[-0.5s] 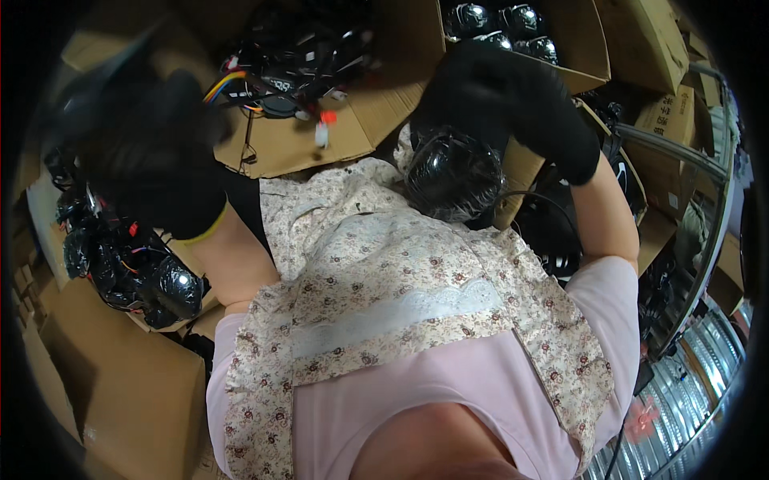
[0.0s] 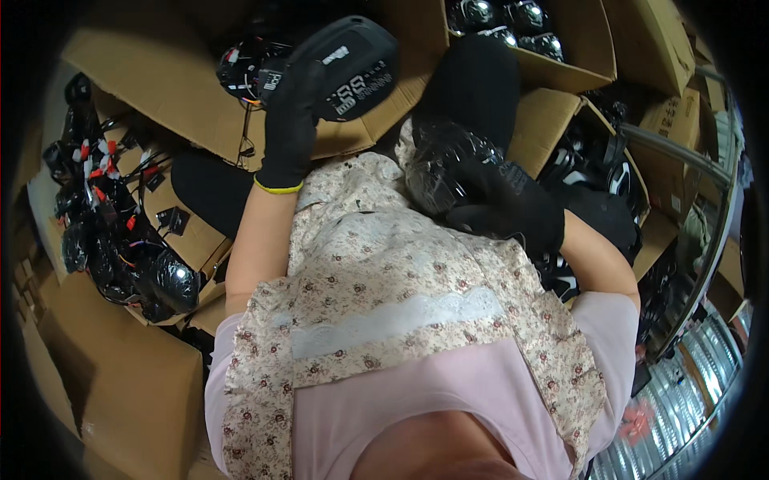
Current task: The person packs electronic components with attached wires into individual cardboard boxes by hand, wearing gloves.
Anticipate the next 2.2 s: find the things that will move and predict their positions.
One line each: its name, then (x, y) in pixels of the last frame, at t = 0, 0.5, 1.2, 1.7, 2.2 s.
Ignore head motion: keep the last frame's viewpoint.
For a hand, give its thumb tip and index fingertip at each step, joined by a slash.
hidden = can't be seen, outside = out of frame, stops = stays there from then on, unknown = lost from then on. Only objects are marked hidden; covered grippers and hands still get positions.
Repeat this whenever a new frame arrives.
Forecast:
black oval digital display unit: (340, 70) (368, 73) (356, 65) (351, 67) (349, 49)
clear plastic wrapping sleeve: (449, 166) (370, 81) (354, 61) (351, 63) (348, 44)
left hand: (316, 68)/(332, 52) (293, 62)/(341, 49) (333, 81)/(333, 62) (354, 77)/(311, 21) (321, 61)/(296, 10)
right hand: (456, 214)/(444, 169) (436, 79)/(422, 67) (415, 58)/(412, 17) (375, 68)/(374, 38) (355, 55)/(346, 22)

